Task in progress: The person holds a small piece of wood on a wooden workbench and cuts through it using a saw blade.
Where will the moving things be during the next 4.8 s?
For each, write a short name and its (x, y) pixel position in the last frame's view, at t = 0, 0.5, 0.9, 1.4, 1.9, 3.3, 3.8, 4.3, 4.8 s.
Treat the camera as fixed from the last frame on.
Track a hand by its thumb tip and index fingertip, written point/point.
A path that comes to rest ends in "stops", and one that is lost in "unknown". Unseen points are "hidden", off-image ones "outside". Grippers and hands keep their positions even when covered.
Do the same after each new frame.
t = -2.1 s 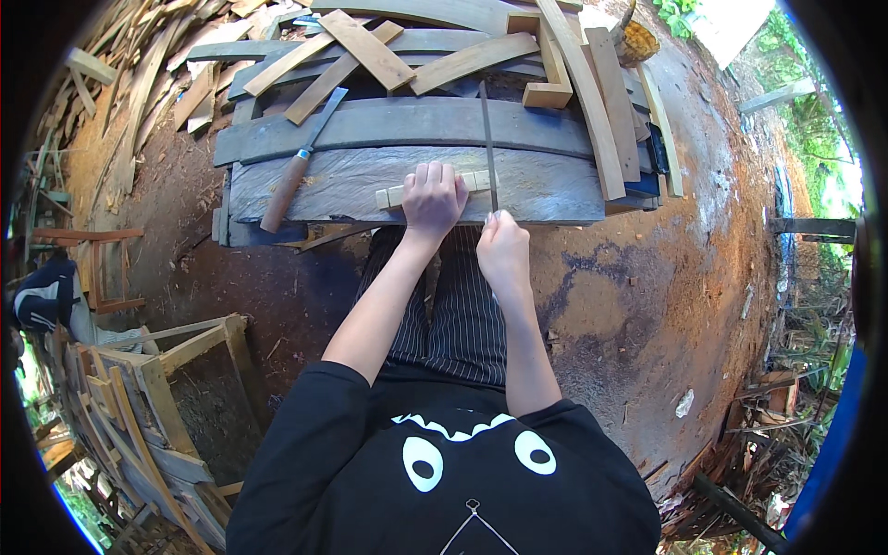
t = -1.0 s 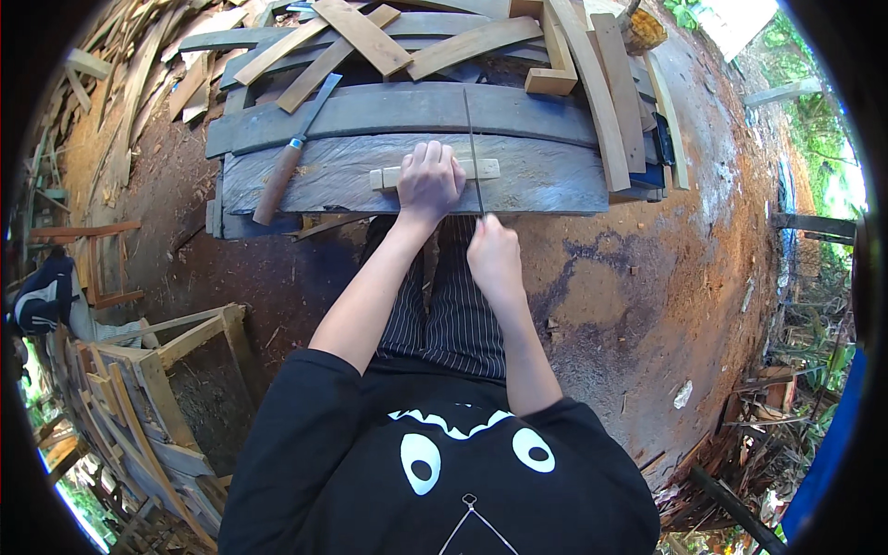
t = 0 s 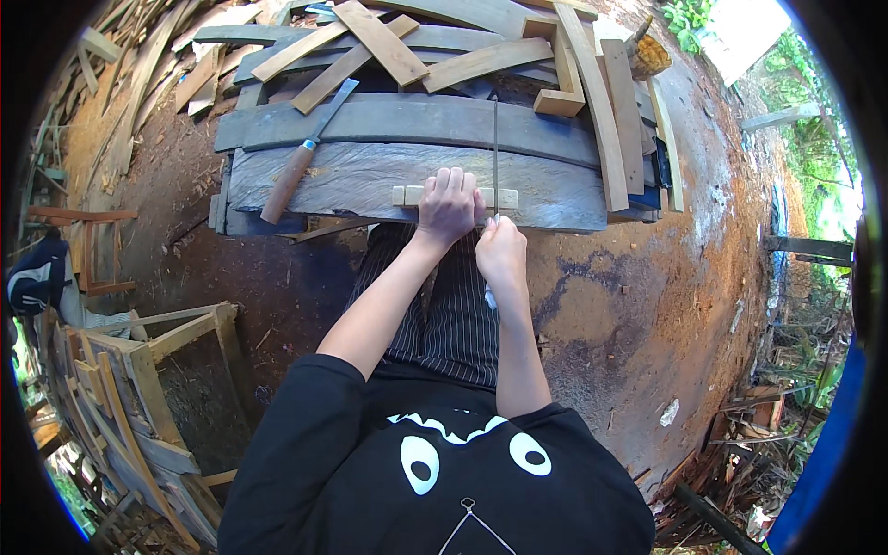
small light wood block: (455, 197) (432, 178) stops
thin dark saw blade: (497, 155) (494, 169) (477, 201) (477, 207) (477, 204) (478, 182) (484, 218) (483, 203) (483, 203)
left hand: (477, 191)/(466, 191) (449, 147)/(439, 154) stops
right hand: (492, 219)/(491, 232) (504, 243)/(504, 252) (487, 270)/(492, 278) (485, 270)/(488, 278) (484, 272)/(487, 277) (486, 249)/(488, 258) (496, 291)/(499, 301) (492, 275)/(496, 284) (491, 276)/(494, 286)

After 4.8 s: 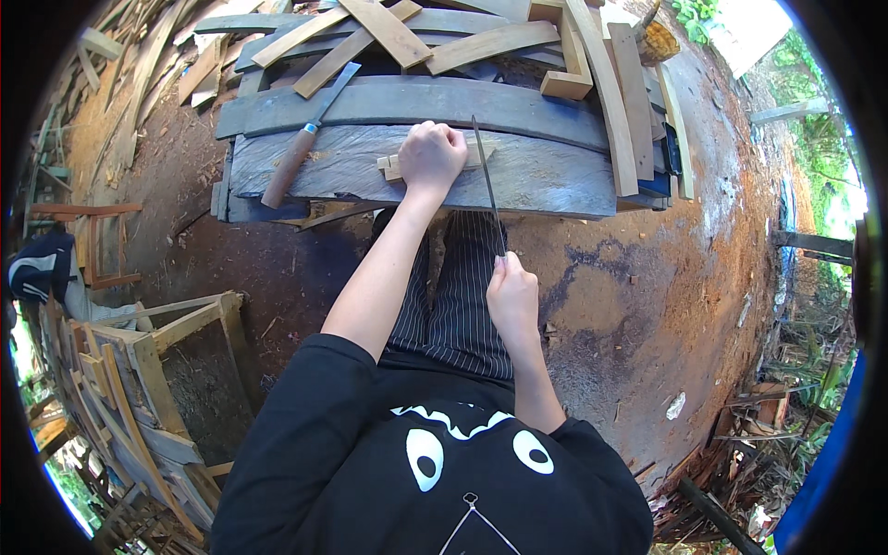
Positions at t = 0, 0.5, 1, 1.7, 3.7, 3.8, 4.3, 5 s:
thin dark saw blade: (490, 186) (494, 183) (491, 182) (486, 167) (489, 180) stops
right hand: (498, 260)/(501, 271) (505, 256)/(507, 271) (504, 254)/(505, 268) (494, 238)/(494, 252) (497, 254)/(500, 269) (497, 254)/(500, 269) (497, 256)/(500, 271) (496, 252)/(499, 264)

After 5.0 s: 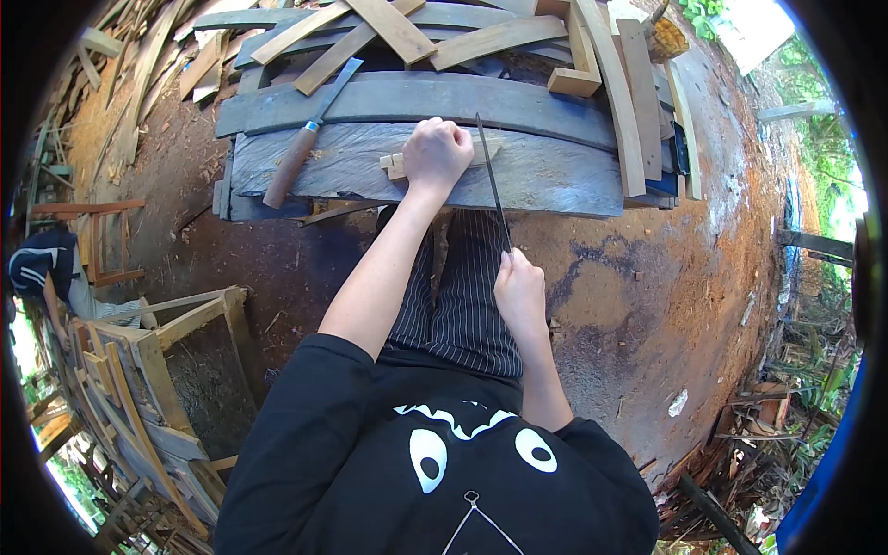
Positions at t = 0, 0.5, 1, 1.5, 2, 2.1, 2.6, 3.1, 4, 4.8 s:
thin dark saw blade: (494, 182) (494, 188) (491, 178) (491, 172) (488, 159) (495, 191) (493, 188) (490, 172) (488, 141) (490, 172)
right hand: (504, 252)/(506, 265) (502, 256)/(504, 267) (498, 249)/(501, 262) (498, 242)/(499, 254) (497, 231)/(499, 244) (500, 255)/(502, 267) (501, 252)/(502, 263) (498, 241)/(501, 253) (494, 211)/(496, 224) (498, 237)/(500, 247)

